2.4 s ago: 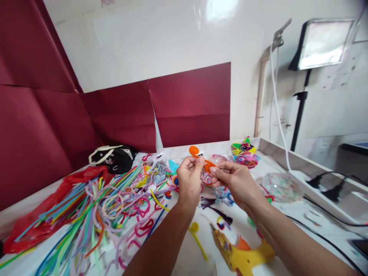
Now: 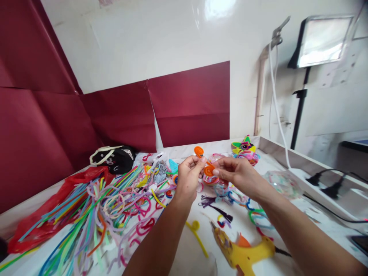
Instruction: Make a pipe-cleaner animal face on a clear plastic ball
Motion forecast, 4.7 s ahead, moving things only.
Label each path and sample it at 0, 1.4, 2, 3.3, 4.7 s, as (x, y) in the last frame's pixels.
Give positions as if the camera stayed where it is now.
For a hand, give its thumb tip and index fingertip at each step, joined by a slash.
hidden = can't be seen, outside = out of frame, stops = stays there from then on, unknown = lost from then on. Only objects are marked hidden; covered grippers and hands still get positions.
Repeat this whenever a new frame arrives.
orange pipe cleaner with spiral ends: (205, 162) (208, 163) (206, 162) (214, 160) (215, 168)
left hand: (208, 158)/(203, 165) (211, 161)/(207, 167) (205, 157)/(203, 163) (212, 162)/(209, 164) (216, 171)/(216, 174)
right hand: (210, 173)/(213, 173) (210, 170)/(215, 174) (209, 167)/(214, 174) (221, 156)/(222, 159) (216, 168)/(219, 174)

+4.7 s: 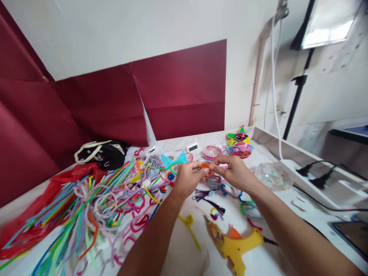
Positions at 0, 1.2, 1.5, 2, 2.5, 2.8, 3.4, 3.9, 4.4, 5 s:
orange pipe cleaner with spiral ends: (208, 166) (208, 166) (207, 164) (204, 158) (207, 165) (223, 180) (231, 198) (230, 200) (232, 200) (234, 201)
left hand: (209, 169)/(209, 172) (206, 162)/(205, 167) (202, 159)/(199, 162) (200, 157)/(196, 157) (203, 166)/(200, 164) (220, 182)/(215, 178) (233, 199)/(228, 198) (230, 203)/(233, 204) (233, 205)/(234, 204) (233, 206)/(231, 210)
right hand: (209, 166)/(212, 173) (214, 166)/(216, 173) (217, 160)/(219, 164) (257, 243)/(236, 238) (272, 235)/(255, 229) (245, 196)/(243, 187) (234, 192)/(233, 197) (239, 199)/(237, 202) (241, 201)/(239, 199) (245, 205)/(242, 201)

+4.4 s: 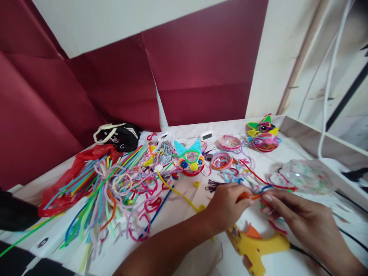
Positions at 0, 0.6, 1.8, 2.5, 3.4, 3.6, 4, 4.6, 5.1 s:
left hand: (254, 203)/(256, 201) (253, 203)/(250, 206) (250, 197)/(248, 200) (249, 198)/(247, 206) (244, 205)/(241, 213) (244, 196)/(242, 203) (247, 190)/(241, 199) (247, 189)/(243, 195) (252, 195)/(251, 203)
right hand: (265, 199)/(261, 196) (269, 204)/(264, 199) (268, 205)/(263, 198) (268, 205)/(263, 202) (265, 209)/(255, 207) (263, 201)/(257, 194) (268, 192)/(262, 185) (264, 195)/(261, 184) (257, 203)/(256, 195)

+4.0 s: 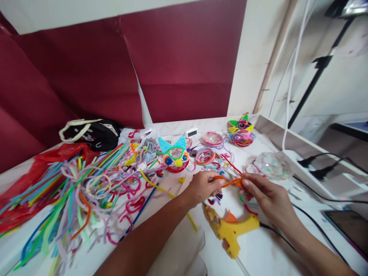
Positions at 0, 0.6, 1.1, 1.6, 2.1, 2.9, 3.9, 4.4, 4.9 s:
orange pipe cleaner with spiral ends: (229, 182) (232, 185) (236, 191) (235, 191) (234, 193) (232, 198) (237, 190) (233, 192) (231, 192)
left hand: (226, 182)/(222, 191) (226, 181)/(223, 187) (230, 186)/(229, 193) (235, 197)/(231, 198) (231, 197)/(229, 202) (229, 203)/(222, 209) (207, 180)/(209, 185) (154, 178)/(159, 175) (159, 178)/(159, 175)
right hand: (243, 182)/(239, 177) (240, 185)/(238, 176) (235, 193)/(234, 186) (235, 193)/(234, 189) (235, 194)/(234, 191) (236, 200)/(234, 198) (240, 195)/(236, 189) (239, 198)/(234, 191) (237, 199)/(233, 192)

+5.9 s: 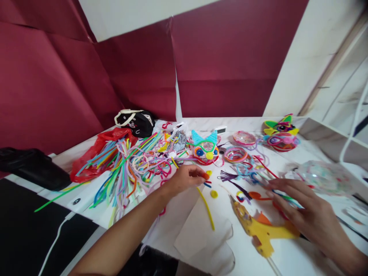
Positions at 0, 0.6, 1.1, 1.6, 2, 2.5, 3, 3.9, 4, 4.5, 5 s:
orange pipe cleaner with spiral ends: (263, 198) hidden hidden hidden hidden (255, 194) stops
small red, blue and orange pipe-cleaner coil: (206, 179) (232, 197) (227, 189) (227, 191) (225, 190) (224, 192) (223, 198) (227, 203) (227, 205) (230, 231) (219, 189)
left hand: (207, 181)/(207, 178) (232, 197)/(231, 195) (230, 192)/(225, 191) (224, 193)/(222, 194) (223, 191)/(221, 195) (226, 195)/(221, 200) (221, 200)/(217, 202) (224, 205)/(219, 207) (224, 209)/(219, 210) (223, 221)/(214, 222) (219, 191)/(215, 196)
right hand: (274, 196)/(268, 188) (231, 194)/(230, 193) (229, 191)/(230, 188) (225, 189)/(227, 191) (223, 191)/(226, 193) (225, 192)/(227, 197) (229, 200)/(224, 205) (231, 202)/(230, 210) (232, 205)/(231, 213) (242, 196)/(239, 204) (256, 195)/(250, 197)

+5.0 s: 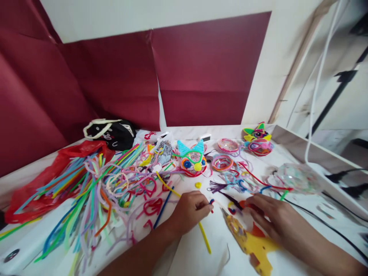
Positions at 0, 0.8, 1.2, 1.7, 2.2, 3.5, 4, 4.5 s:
left hand: (212, 207)/(208, 214) (199, 197)/(201, 198) (163, 233)/(166, 217) (152, 240)/(156, 221) (156, 230)/(160, 213) (220, 179)/(219, 178) (163, 147)/(164, 144) (214, 143)/(210, 139)
right hand: (249, 207)/(243, 209) (261, 217)/(252, 216) (264, 217)/(252, 213) (265, 220)/(253, 216) (257, 220)/(250, 220) (266, 205)/(260, 203) (263, 210)/(257, 207) (264, 209)/(257, 212)

